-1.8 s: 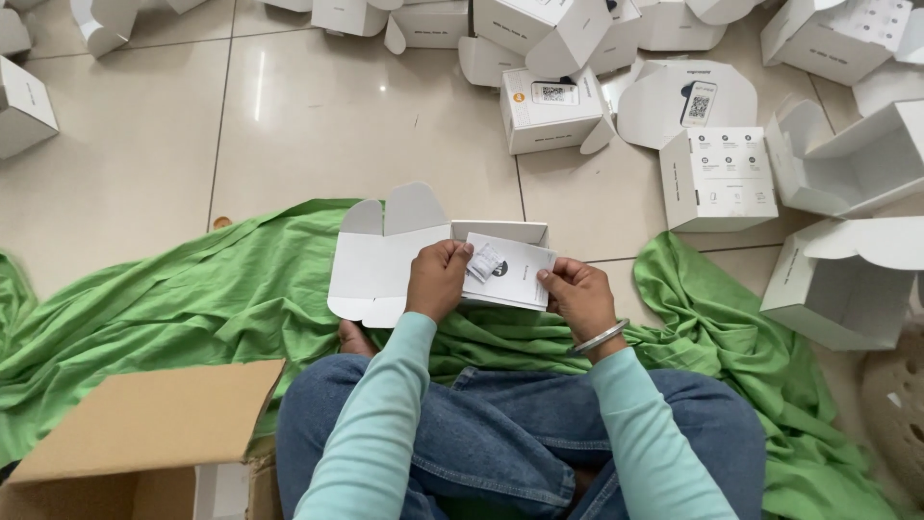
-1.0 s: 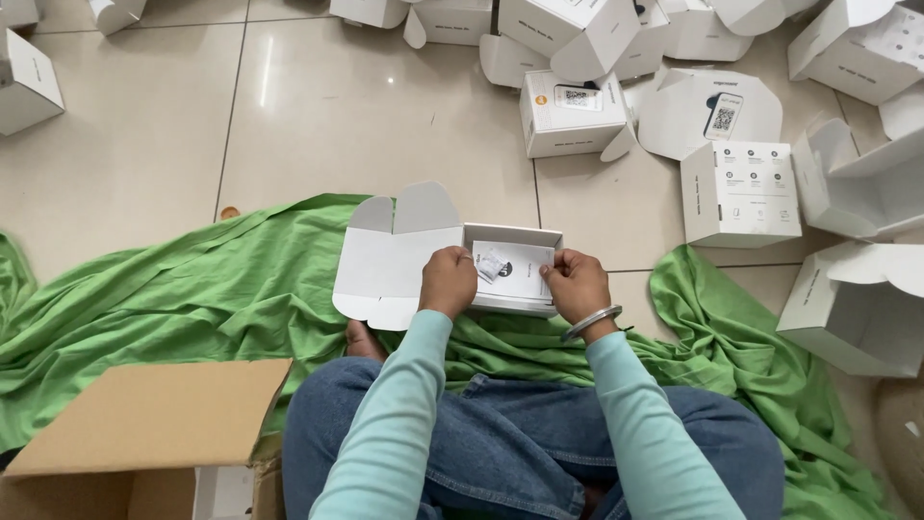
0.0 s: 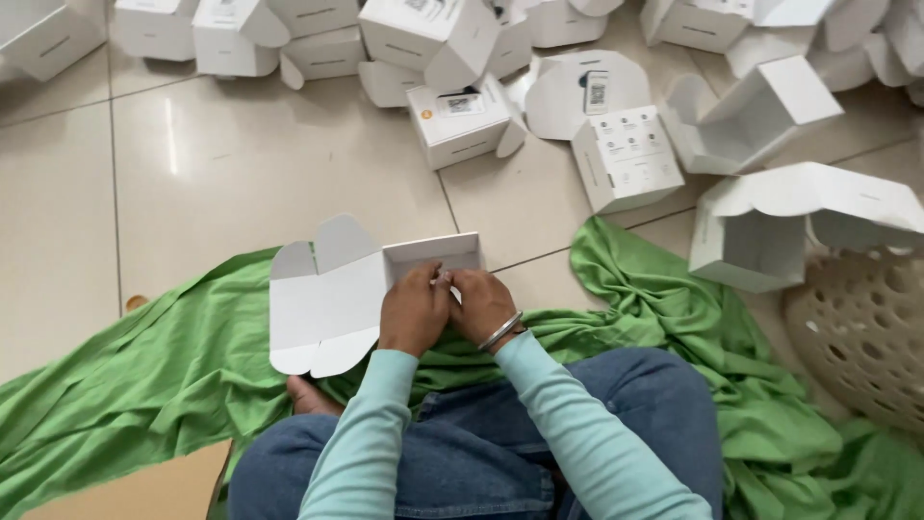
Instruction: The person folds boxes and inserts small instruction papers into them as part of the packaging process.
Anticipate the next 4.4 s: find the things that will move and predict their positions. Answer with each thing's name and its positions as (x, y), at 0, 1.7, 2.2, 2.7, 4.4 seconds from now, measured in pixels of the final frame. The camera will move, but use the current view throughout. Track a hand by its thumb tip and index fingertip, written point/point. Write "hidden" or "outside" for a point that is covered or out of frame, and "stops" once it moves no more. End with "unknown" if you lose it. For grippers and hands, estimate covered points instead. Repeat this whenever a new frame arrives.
instruction booklet with small packet: (443, 282) (414, 295) stops

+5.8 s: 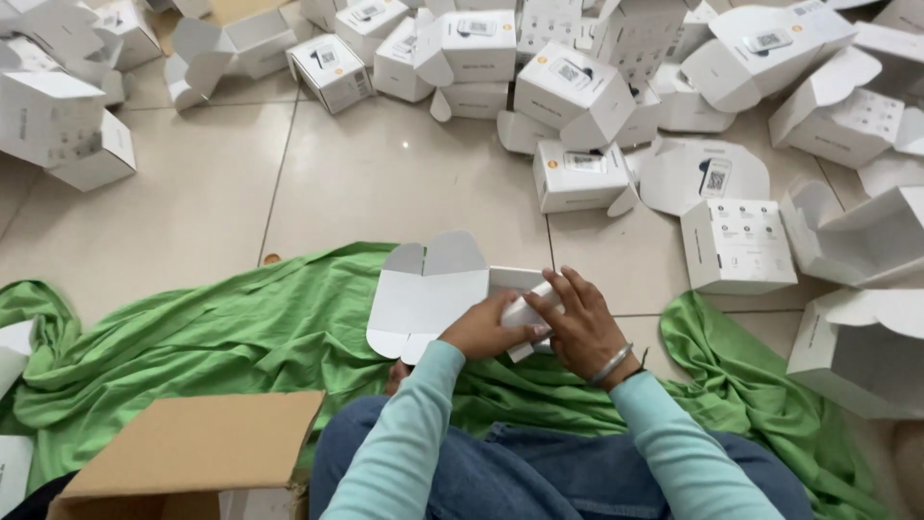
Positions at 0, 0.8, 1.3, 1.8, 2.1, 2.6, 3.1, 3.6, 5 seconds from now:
white product box with hinged lid: (484, 299) (490, 320) (497, 327) (507, 324) (509, 323) (506, 325) (536, 344) stops
white folded cardboard divider: (530, 315) (540, 314) (541, 335) (525, 332) (519, 333) (517, 327) stops
left hand: (534, 313)/(516, 291) (509, 331)/(499, 303) (501, 317)/(497, 302) (505, 322)/(488, 307) (489, 321)/(483, 312) (501, 324)/(495, 312) (609, 348)/(589, 351) outside unknown
right hand: (558, 329)/(532, 286) (532, 316)/(563, 290) (534, 340)/(557, 327) (512, 332)/(554, 322) (535, 333)/(538, 331) (533, 332)/(540, 331) (624, 335)/(628, 338) unknown

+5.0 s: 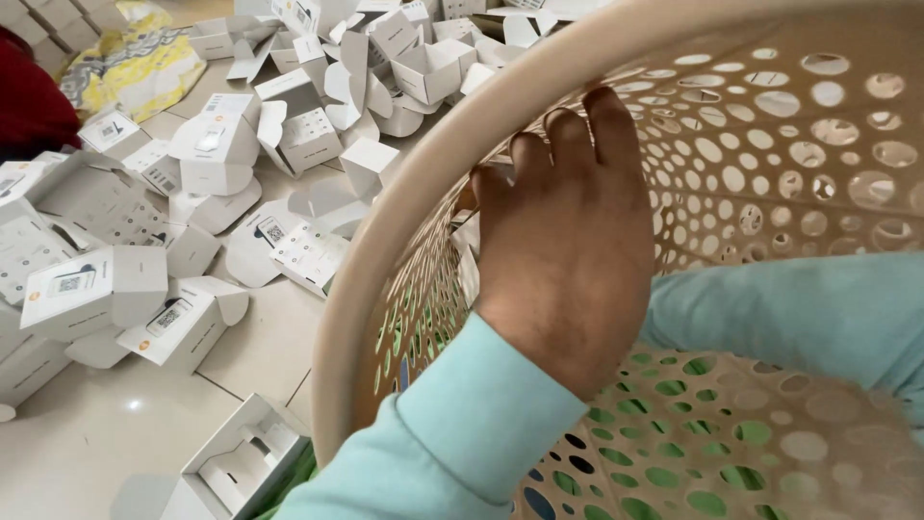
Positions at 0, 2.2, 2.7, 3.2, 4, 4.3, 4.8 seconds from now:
white cardboard insert with finger notch: hidden hidden (212, 215) (187, 464) (203, 519) (213, 517) (191, 490)
beige perforated plastic basket: (650, 274) (555, 159) (456, 299) stops
left hand: (586, 214)/(578, 83) (448, 125)/(443, 125) (150, 279)/(215, 175) (214, 494)/(233, 482) outside outside/(155, 514) (187, 498)/(185, 490)

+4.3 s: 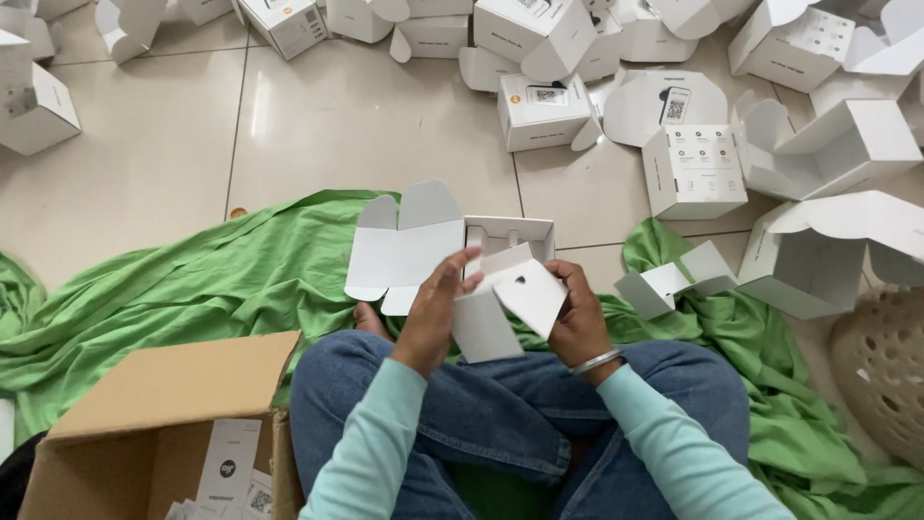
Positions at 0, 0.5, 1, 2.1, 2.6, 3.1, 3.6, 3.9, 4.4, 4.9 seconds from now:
white product box with hinged lid: (476, 248) (476, 248) (476, 248) (471, 258) (482, 264) stops
white cardboard insert with finger notch: (508, 300) (493, 255) (510, 237) (498, 255) (503, 270) (511, 266) (509, 268) (508, 271) (511, 270) (499, 262)
left hand: (451, 264)/(477, 252) (489, 259)/(486, 248) (493, 233)/(496, 230) (475, 259)/(467, 250) (477, 271)/(478, 269) (484, 279)/(480, 274) (501, 268)/(483, 265) (492, 279)/(477, 269) (496, 288)/(477, 268) (478, 273)/(468, 252)
right hand: (524, 313)/(540, 265) (527, 297)/(574, 205) (510, 277)/(520, 187) (492, 281)/(502, 219) (519, 241)/(517, 239) (530, 238)/(528, 236) (523, 239)/(520, 236) (525, 242)/(522, 240) (520, 275)/(536, 272) (510, 274)/(511, 276)

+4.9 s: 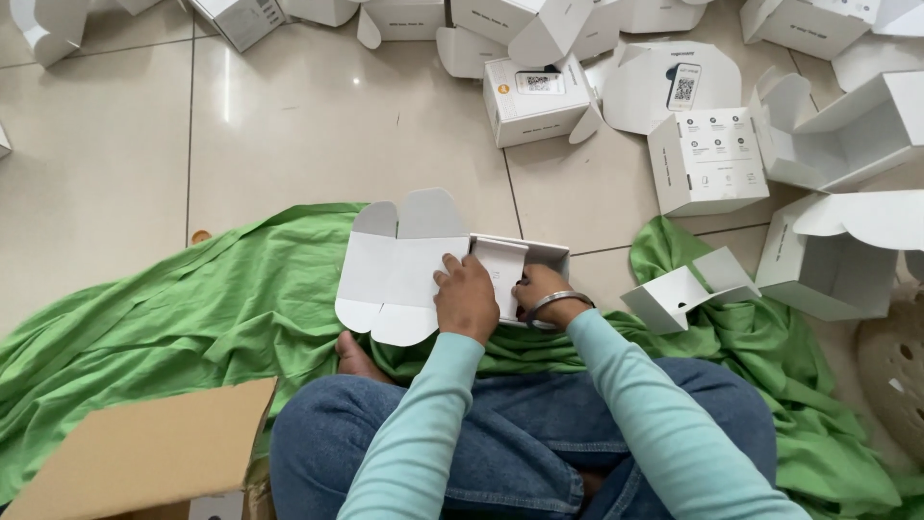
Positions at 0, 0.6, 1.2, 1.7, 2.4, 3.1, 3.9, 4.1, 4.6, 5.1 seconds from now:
white product box with hinged lid: (484, 279) (479, 272) (485, 253) (483, 254) (494, 254) (516, 273) (521, 271) (518, 274) (530, 266) (515, 261)
white cardboard insert with finger notch: (500, 274) (491, 264) (486, 255) (484, 253) (498, 268) (498, 268) hidden hidden hidden hidden
left hand: (478, 292)/(465, 268) (507, 283)/(476, 286) (467, 286)/(450, 282) (485, 267)/(461, 272) (411, 220)/(443, 214) (460, 267)/(460, 259) (480, 281)/(468, 285) (477, 283)/(469, 286) (426, 248)/(458, 259) (456, 246)/(473, 244)
right hand: (513, 288)/(514, 288) (514, 277)/(519, 277) (538, 281)/(542, 267) (507, 270)/(538, 274) (556, 180)/(530, 196) (570, 263)/(569, 262) (555, 280)/(568, 284) (553, 278)/(570, 282) (651, 228)/(593, 238) (632, 230)/(547, 256)

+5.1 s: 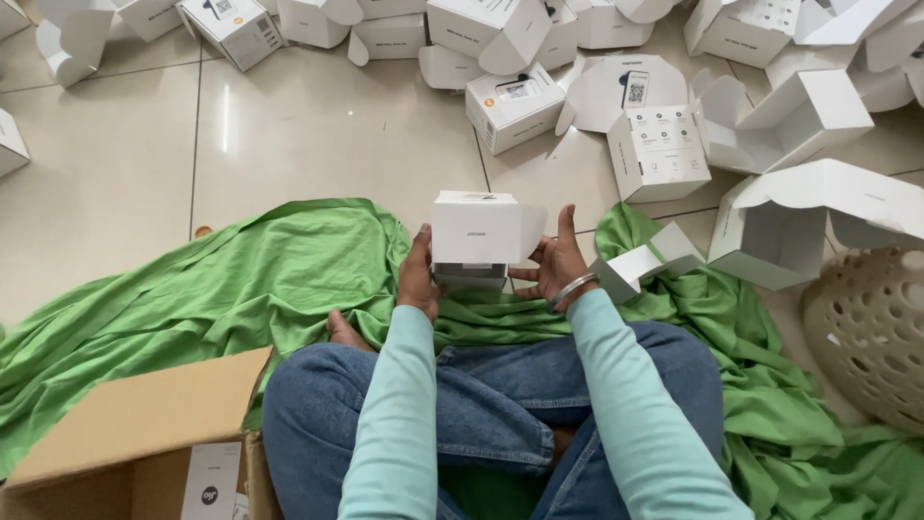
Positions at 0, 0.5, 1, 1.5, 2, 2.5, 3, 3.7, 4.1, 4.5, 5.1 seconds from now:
white product box with hinged lid: (476, 241) (476, 241) (472, 248) (475, 253) (483, 252) (472, 254) (488, 257) (467, 255) (469, 260) (483, 166) outside
left hand: (424, 229)/(442, 231) (422, 226)/(436, 232) (419, 233)/(433, 241) (439, 255)/(428, 261) (447, 259)/(417, 252) (451, 242)/(455, 253) (462, 247)/(458, 251) (445, 231)/(442, 249) (435, 233)/(432, 258) (394, 155)/(437, 176) (492, 123)/(504, 150)
right hand: (575, 206)/(508, 239) (555, 206)/(516, 234) (522, 235)/(510, 243) (511, 256)/(516, 246) (512, 260)/(517, 249) (509, 244)/(509, 248) (512, 235)/(505, 243) (498, 234)/(490, 228) (491, 237)/(493, 237) (518, 147)/(502, 154) (509, 115)/(512, 127)

